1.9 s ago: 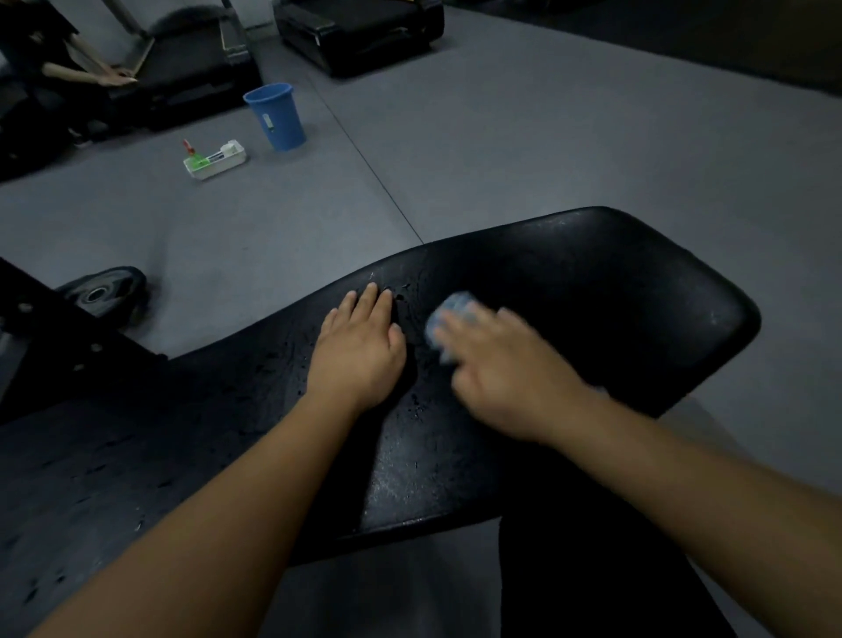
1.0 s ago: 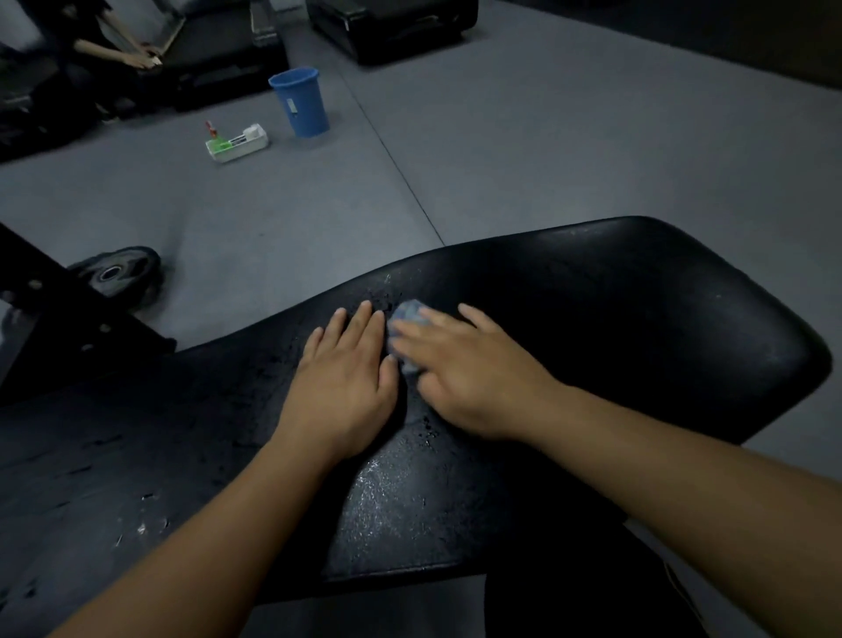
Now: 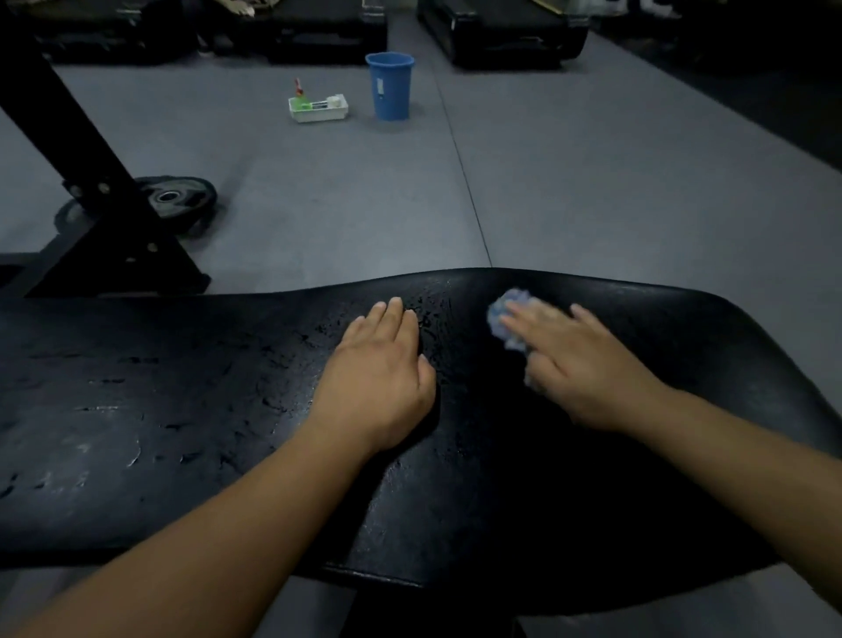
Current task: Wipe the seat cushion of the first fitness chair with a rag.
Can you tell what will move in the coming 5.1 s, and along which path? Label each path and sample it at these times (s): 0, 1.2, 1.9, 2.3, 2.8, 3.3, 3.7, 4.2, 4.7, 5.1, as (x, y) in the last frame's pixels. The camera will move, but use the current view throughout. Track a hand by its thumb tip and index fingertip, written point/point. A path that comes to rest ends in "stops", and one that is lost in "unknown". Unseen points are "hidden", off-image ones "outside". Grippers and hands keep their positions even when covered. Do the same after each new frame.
blue rag: (509, 317) (528, 352) (444, 334) (429, 360) (453, 396) (472, 382) (418, 337) (390, 333) (305, 370) (289, 349)
left hand: (422, 353)/(409, 304) (400, 351)/(405, 302) (384, 364)/(381, 314) (356, 396)/(335, 341) (320, 402)/(310, 341) (313, 403)/(305, 345) (286, 390)/(282, 334) (280, 390)/(271, 335) (227, 395)/(228, 343) (208, 390)/(219, 339)
right hand: (536, 357)/(499, 311) (520, 388)/(532, 331) (447, 363)/(427, 313) (431, 401)/(398, 352) (446, 435)/(435, 376) (446, 391)/(464, 352) (401, 341)/(403, 308) (372, 346)/(372, 302) (268, 447)/(275, 382) (255, 405)/(259, 353)

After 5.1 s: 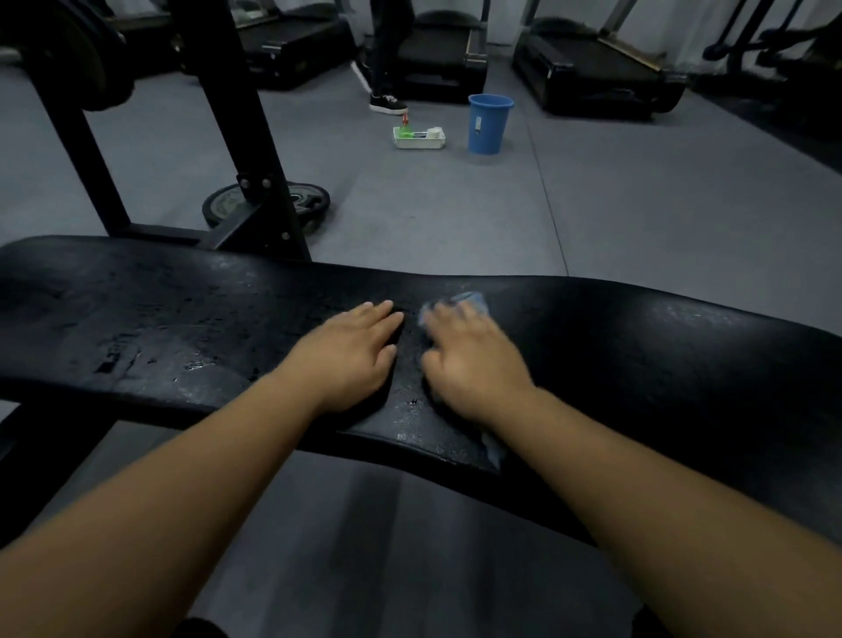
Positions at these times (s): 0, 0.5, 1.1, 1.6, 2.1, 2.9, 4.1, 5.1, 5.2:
blue rag: (455, 313) (396, 332) (442, 318) (423, 304) (340, 289) (319, 317) (299, 315) (275, 303) (238, 302)
left hand: (391, 334)/(394, 299) (349, 329)/(356, 292) (342, 328)/(348, 294) (293, 315)/(303, 282) (285, 317)/(303, 282) (281, 319)/(300, 285) (269, 312)/(276, 285) (217, 312)/(228, 276) (213, 311)/(219, 278)
right hand: (429, 350)/(425, 314) (389, 378)/(374, 339) (433, 314)/(438, 299) (397, 303)/(414, 286) (321, 316)/(325, 284) (302, 357)/(309, 324) (294, 365)/(273, 328) (257, 284)/(269, 268) (225, 331)/(225, 301)

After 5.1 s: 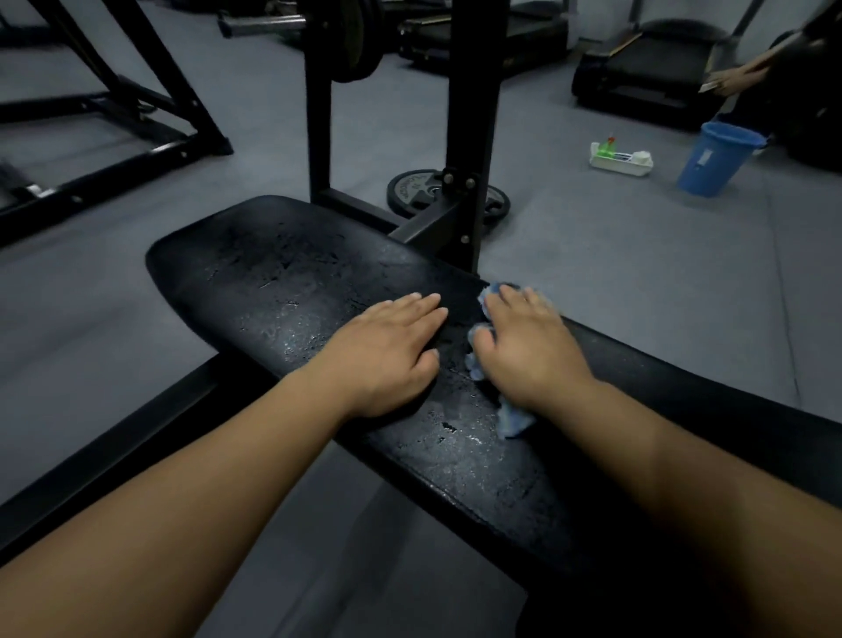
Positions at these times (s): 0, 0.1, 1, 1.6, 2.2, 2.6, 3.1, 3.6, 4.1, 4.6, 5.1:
blue rag: (487, 345) (461, 340) (454, 344) (408, 311) (416, 343) (345, 251) (367, 263) (291, 229) (292, 235) (308, 234) (272, 265)
left hand: (439, 346)/(449, 299) (433, 342)/(440, 297) (407, 326)/(417, 287) (364, 313)/(370, 273) (425, 305)/(418, 266) (390, 308)/(382, 263) (363, 319)/(378, 272) (320, 267)/(310, 231) (318, 291)/(318, 250) (315, 273)/(327, 230) (270, 261)/(277, 242)
right hand: (482, 322)/(487, 298) (443, 374)/(441, 329) (457, 365)/(439, 316) (389, 332)/(387, 291) (470, 303)/(464, 279) (462, 314)/(460, 279) (438, 312)/(450, 276) (374, 304)/(381, 265) (359, 298)/(355, 259) stops

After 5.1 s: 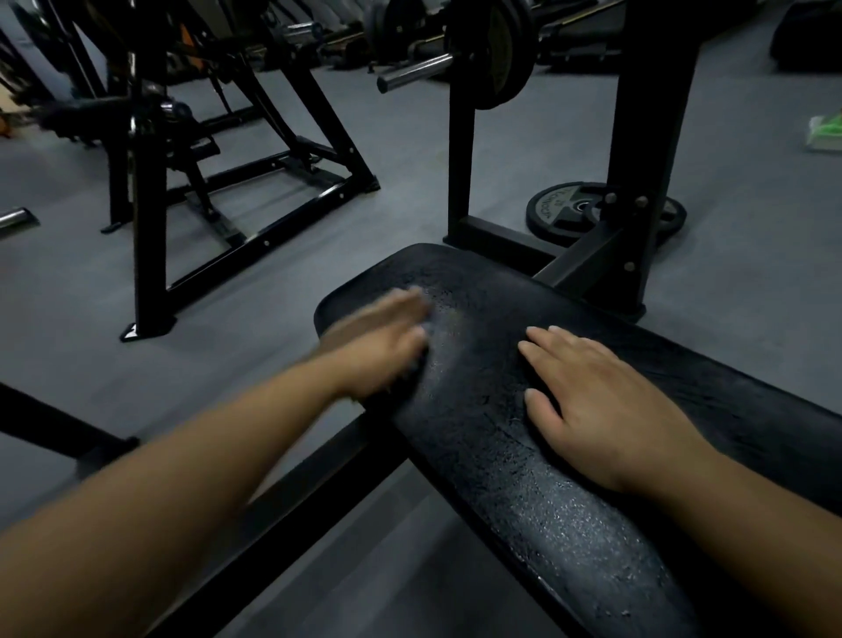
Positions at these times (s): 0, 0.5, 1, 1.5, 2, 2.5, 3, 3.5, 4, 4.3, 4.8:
blue rag: (425, 328) (439, 335) (454, 343) (471, 351) (522, 388) (575, 427) (672, 470) (703, 574) (680, 440) (764, 537) outside
left hand: (424, 326)/(429, 301) (424, 290)/(409, 268) (506, 293)/(503, 272) (466, 363)/(476, 318) (480, 339)/(466, 301) (626, 360)/(626, 318) (684, 451)/(703, 391) (738, 447)/(705, 346) (596, 405)/(589, 351) (654, 443)/(645, 382) (753, 501)/(739, 421)
right hand: (527, 382)/(518, 327) (525, 384)/(516, 329) (521, 394)/(485, 350) (522, 392)/(512, 346) (584, 445)/(581, 383) (627, 477)/(637, 399) (778, 561)/(778, 463) (774, 528)/(749, 448) (706, 410)/(713, 374) (756, 527)/(738, 432) (826, 607)/(805, 486)

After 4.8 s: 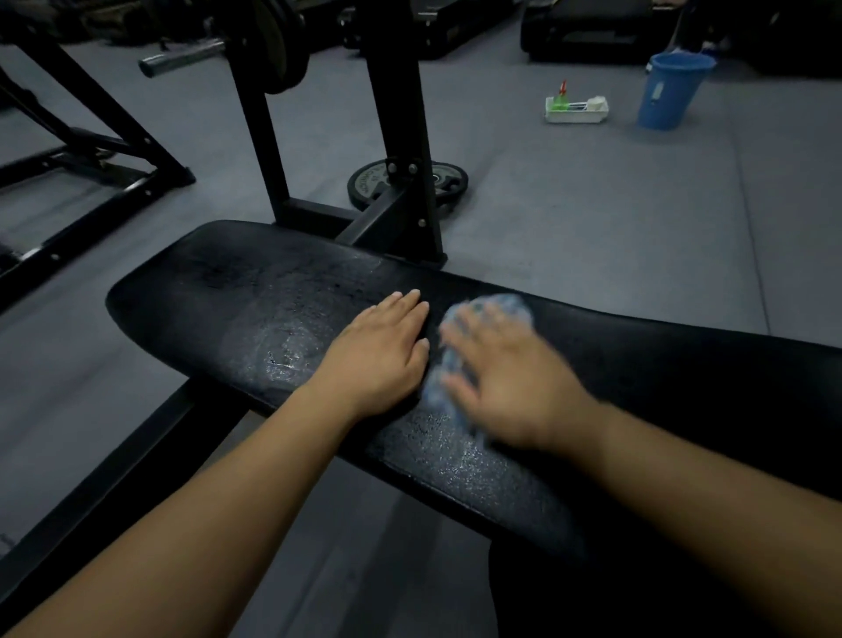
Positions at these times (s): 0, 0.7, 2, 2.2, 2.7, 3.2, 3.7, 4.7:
blue rag: (463, 353) (554, 368) (753, 513) (767, 474) outside outside outside outside
left hand: (425, 335)/(424, 295) (499, 368)/(499, 317) (666, 448)/(651, 373) (712, 459)/(693, 376) (809, 479)/(771, 389) outside outside outside
right hand: (441, 370)/(446, 318) (536, 383)/(534, 330) (756, 544)/(698, 454) (763, 503)/(727, 418) outside/(798, 530) outside outside outside

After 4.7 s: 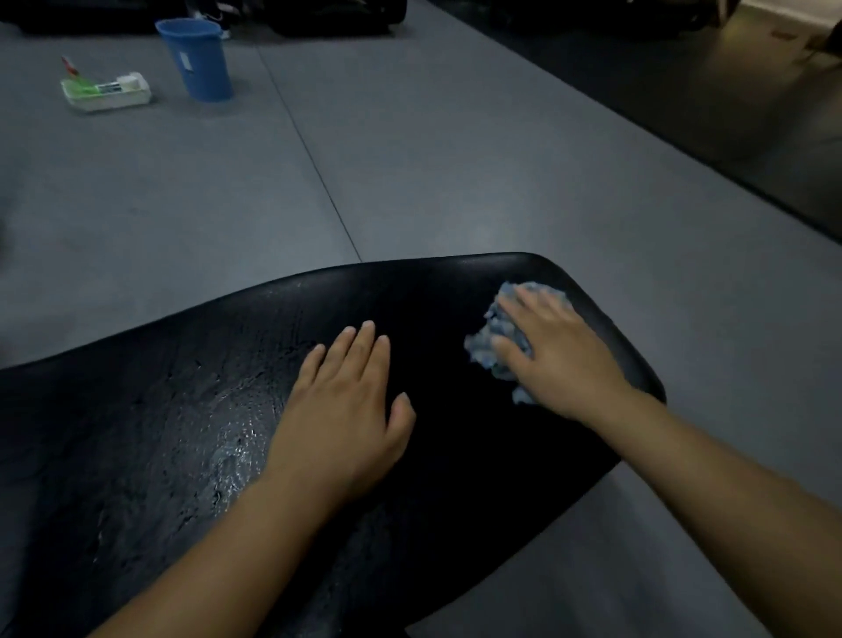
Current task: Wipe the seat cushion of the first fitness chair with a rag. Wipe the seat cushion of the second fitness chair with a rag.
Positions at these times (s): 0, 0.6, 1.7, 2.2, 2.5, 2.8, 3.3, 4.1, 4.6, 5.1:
blue rag: (504, 334) (239, 337) (149, 359) hidden hidden hidden hidden hidden hidden hidden
left hand: (405, 389)/(386, 321) (179, 365)/(159, 305) outside unknown
right hand: (492, 336)/(496, 295) (244, 317)/(213, 315) (142, 387)/(141, 350) unknown

